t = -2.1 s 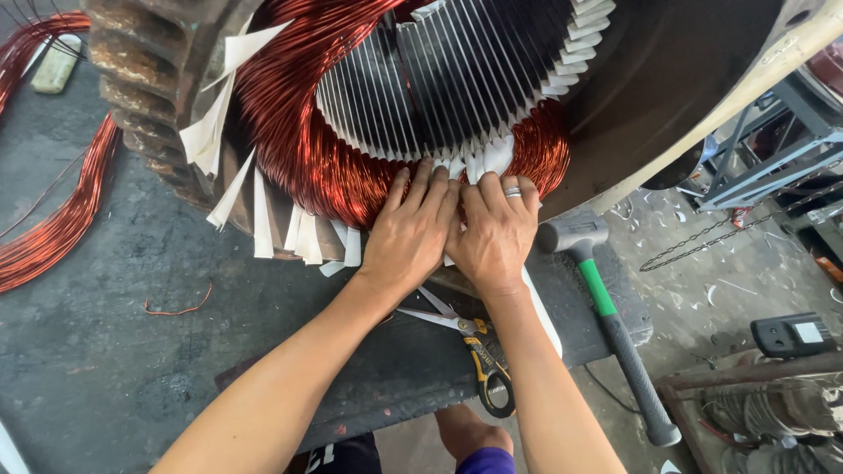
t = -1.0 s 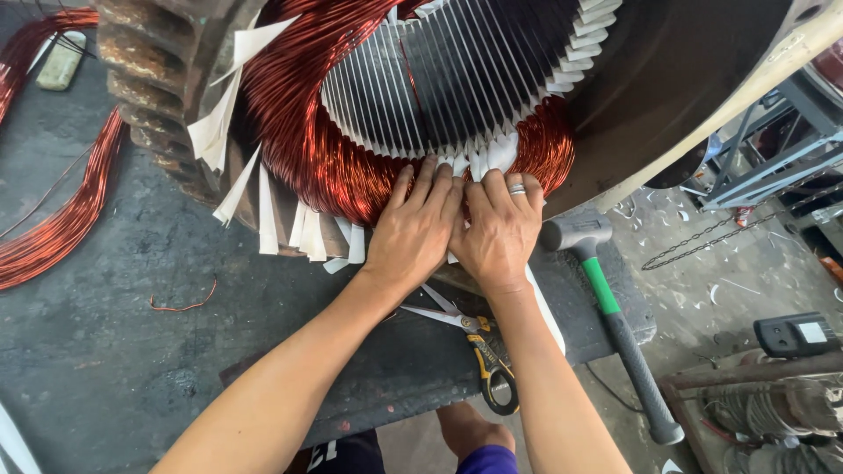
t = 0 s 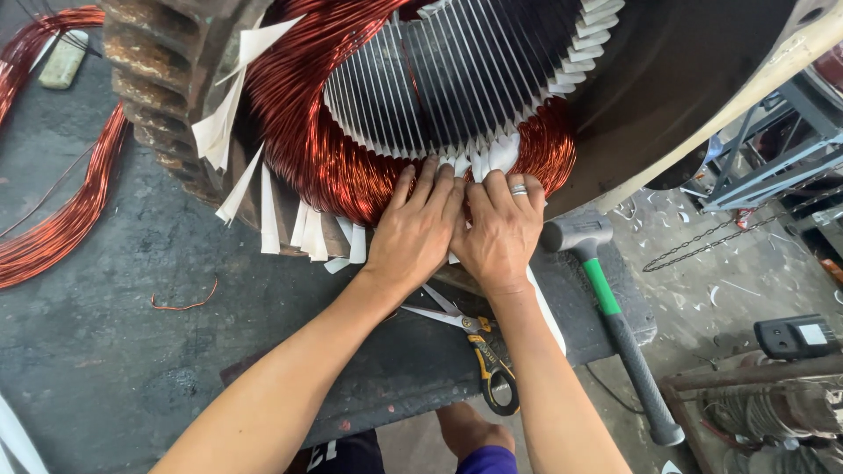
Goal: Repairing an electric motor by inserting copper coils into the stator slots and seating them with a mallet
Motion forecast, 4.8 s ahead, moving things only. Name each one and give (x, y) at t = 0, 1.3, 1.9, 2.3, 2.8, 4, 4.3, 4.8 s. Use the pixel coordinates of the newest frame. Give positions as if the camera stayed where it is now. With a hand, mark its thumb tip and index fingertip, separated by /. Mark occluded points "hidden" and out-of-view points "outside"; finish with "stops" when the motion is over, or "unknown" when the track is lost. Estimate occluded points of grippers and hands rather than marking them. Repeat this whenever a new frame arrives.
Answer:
right hand: (465, 188)/(473, 204) (461, 181)/(464, 189) (461, 187)/(465, 204) (461, 190)/(465, 199) (460, 191)/(464, 202) (459, 196)/(463, 197) stops

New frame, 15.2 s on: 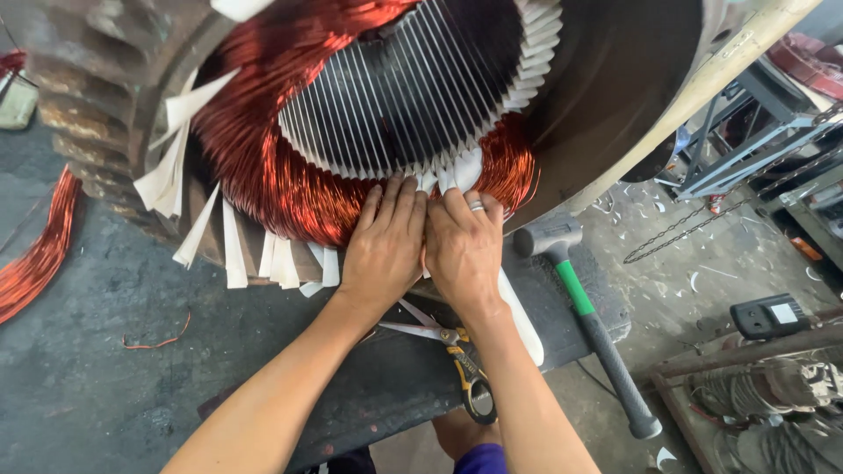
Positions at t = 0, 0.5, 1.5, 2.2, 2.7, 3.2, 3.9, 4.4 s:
right hand: (431, 208)/(431, 219) (430, 204)/(426, 216) (424, 203)/(425, 214) (424, 211)/(430, 218) (423, 203)/(426, 209) (422, 193)/(422, 201) (427, 197)/(425, 202) (429, 211)/(429, 218)

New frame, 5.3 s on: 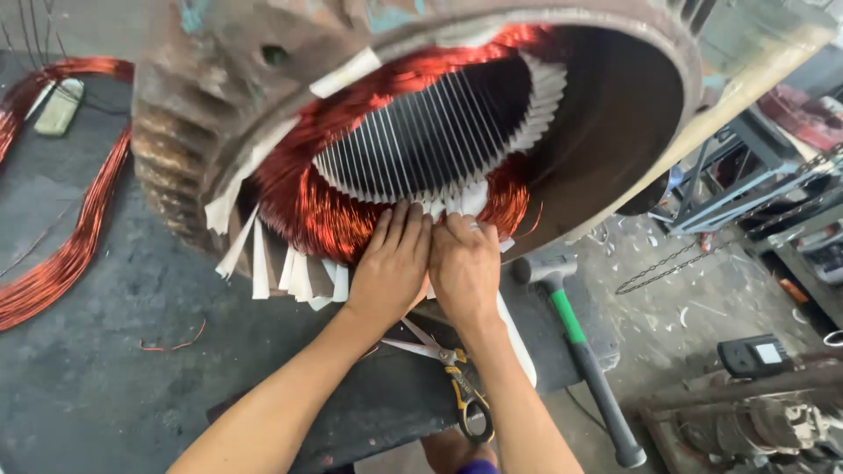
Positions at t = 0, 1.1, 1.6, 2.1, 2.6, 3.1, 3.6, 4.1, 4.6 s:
copper coil winding with white insulation paper: (350, 226) (354, 229) (371, 234) (387, 235) (382, 238) (384, 236) (382, 239) (344, 226) (341, 224)
left hand: (419, 252)/(428, 218) (431, 255)/(432, 222) (486, 262)/(477, 220) (530, 231)/(524, 190) (515, 246)/(486, 228) (511, 233)/(487, 237) (485, 259)/(483, 241) (421, 241)/(422, 219) (412, 243)/(423, 211)
right hand: (437, 232)/(437, 247) (524, 228)/(518, 254) (532, 221)/(519, 227) (529, 212)/(522, 191) (525, 237)/(511, 208) (514, 229)/(518, 204) (500, 255)/(499, 221) (434, 244)/(447, 242) (426, 229)/(441, 240)

